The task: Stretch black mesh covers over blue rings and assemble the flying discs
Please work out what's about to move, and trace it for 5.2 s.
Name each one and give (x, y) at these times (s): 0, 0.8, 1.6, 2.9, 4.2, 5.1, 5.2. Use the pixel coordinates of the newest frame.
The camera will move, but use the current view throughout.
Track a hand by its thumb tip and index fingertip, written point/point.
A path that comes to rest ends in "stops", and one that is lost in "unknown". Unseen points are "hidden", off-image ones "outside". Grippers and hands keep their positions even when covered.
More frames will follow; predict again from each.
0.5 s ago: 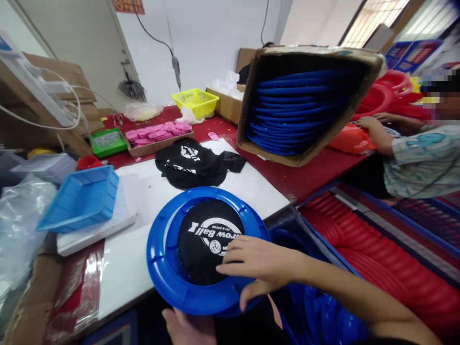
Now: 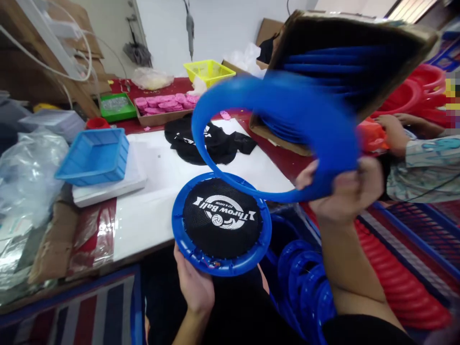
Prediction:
smooth blue cover ring: (214, 217) (222, 215) (203, 205) (186, 196) (191, 211) stops
blue base ring with black mesh: (221, 222) (222, 217) (204, 206) (188, 221) (191, 213) stops
left hand: (176, 248)/(179, 232) (183, 233)/(180, 224) (215, 245)/(206, 217) (212, 238)/(178, 206) (230, 235)/(190, 203) (233, 234)/(196, 202) (232, 234)/(195, 201)

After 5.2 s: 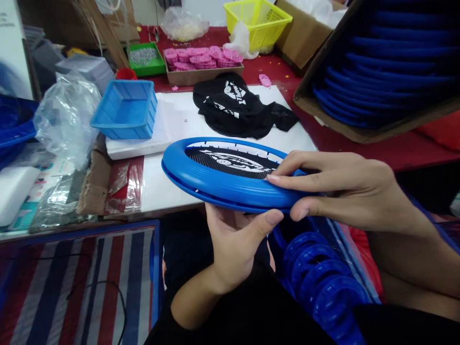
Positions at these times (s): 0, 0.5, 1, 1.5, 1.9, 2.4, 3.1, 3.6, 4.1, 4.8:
smooth blue cover ring: (233, 172) (231, 174) (229, 172) (230, 178) (228, 183) (227, 181) (224, 179) (225, 191) (219, 189) (251, 162)
blue base ring with black mesh: (233, 174) (231, 176) (229, 173) (230, 176) (228, 181) (227, 182) (225, 181) (225, 195) (219, 190) (248, 159)
left hand: (284, 207)/(233, 166) (279, 208)/(227, 165) (274, 204)/(226, 161) (223, 201)/(222, 203) (223, 216)/(215, 223) (220, 221)/(210, 215) (217, 222)/(209, 213) (206, 228)/(198, 215) (195, 224)/(187, 215) (205, 170)/(211, 163)
right hand: (282, 218)/(263, 189) (283, 218)/(262, 193) (278, 213)/(255, 192) (244, 230)/(233, 215) (235, 237)/(228, 228) (272, 200)/(266, 200) (267, 197)/(263, 195) (272, 199)/(267, 200) (268, 204)/(259, 198) (251, 195)/(238, 188)

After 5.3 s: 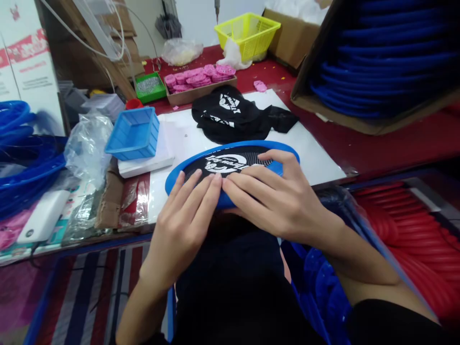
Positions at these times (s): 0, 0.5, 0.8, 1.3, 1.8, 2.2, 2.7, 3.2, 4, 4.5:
smooth blue cover ring: (231, 172) (227, 176) (221, 177) (219, 189) (204, 183) (210, 181) (211, 177) (208, 175) (207, 181) (210, 185)
blue base ring with black mesh: (230, 168) (226, 170) (219, 170) (216, 180) (203, 174) (208, 173) (210, 170) (208, 172) (205, 173) (209, 177)
left hand: (222, 220)/(208, 195) (212, 208)/(216, 179) (204, 203)/(211, 179) (167, 214)/(166, 193) (204, 211)/(198, 183) (197, 208)/(195, 179) (210, 205)/(211, 172) (196, 198)/(200, 177) (178, 206)/(178, 178) (197, 219)/(195, 186)
right hand: (231, 201)/(222, 190) (250, 194)/(240, 174) (238, 201)/(233, 176) (249, 200)/(242, 169) (231, 203)/(222, 173) (230, 204)/(220, 183) (242, 185)/(234, 168) (232, 196)/(223, 171) (246, 184)/(235, 166) (237, 204)/(230, 181)

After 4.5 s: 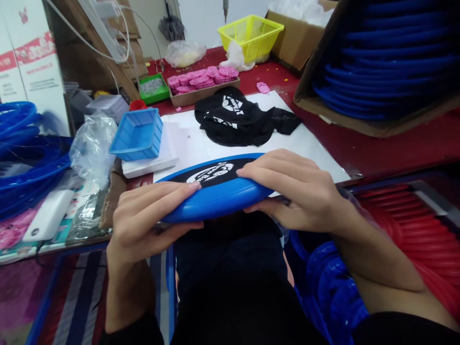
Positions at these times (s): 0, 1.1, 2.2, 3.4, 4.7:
smooth blue cover ring: (216, 187) (216, 182) (220, 197) (173, 279) hidden
blue base ring with black mesh: (214, 178) (216, 175) (219, 194) (169, 266) hidden
left hand: (202, 220)/(201, 188) (203, 206)/(201, 183) (210, 250)/(212, 232) (120, 337)/(122, 290) unknown
right hand: (242, 206)/(235, 183) (247, 196)/(239, 173) (248, 239)/(241, 227) unknown

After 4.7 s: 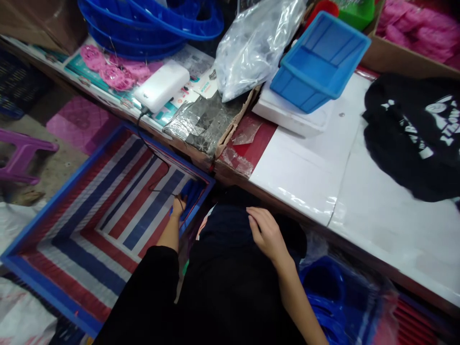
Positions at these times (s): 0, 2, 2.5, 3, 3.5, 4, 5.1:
blue ribbed base ring: hidden (332, 306) (346, 320) (375, 342) (405, 316) outside (405, 181)
right hand: (250, 218)/(243, 211) (317, 286)/(324, 287) (326, 299)/(329, 293) (350, 321)/(343, 308) (388, 317)/(385, 307) (404, 302)/(441, 314) (331, 194)/(332, 195)

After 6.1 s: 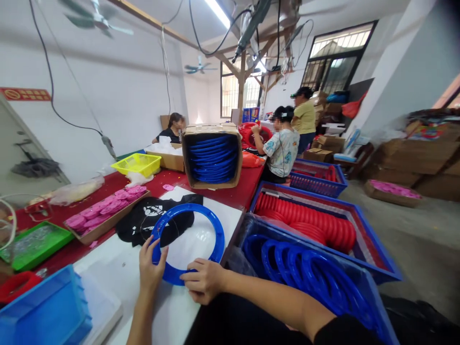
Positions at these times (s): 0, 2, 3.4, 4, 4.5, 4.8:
blue ribbed base ring: (188, 242) (200, 250) (202, 239) (207, 233) stops
thin light wire: hidden hidden (181, 280) (250, 333) (251, 309) (248, 267)
left hand: (165, 247)/(160, 240) (198, 284)/(183, 277) (183, 281)/(184, 279) (290, 323)/(285, 318) (313, 327)/(312, 327) (241, 304)/(246, 298)
right hand: (190, 291)/(190, 287) (227, 278)/(228, 279) (230, 269)/(223, 267) (241, 244)/(233, 260) (277, 301)/(269, 306) (275, 274)/(277, 284)

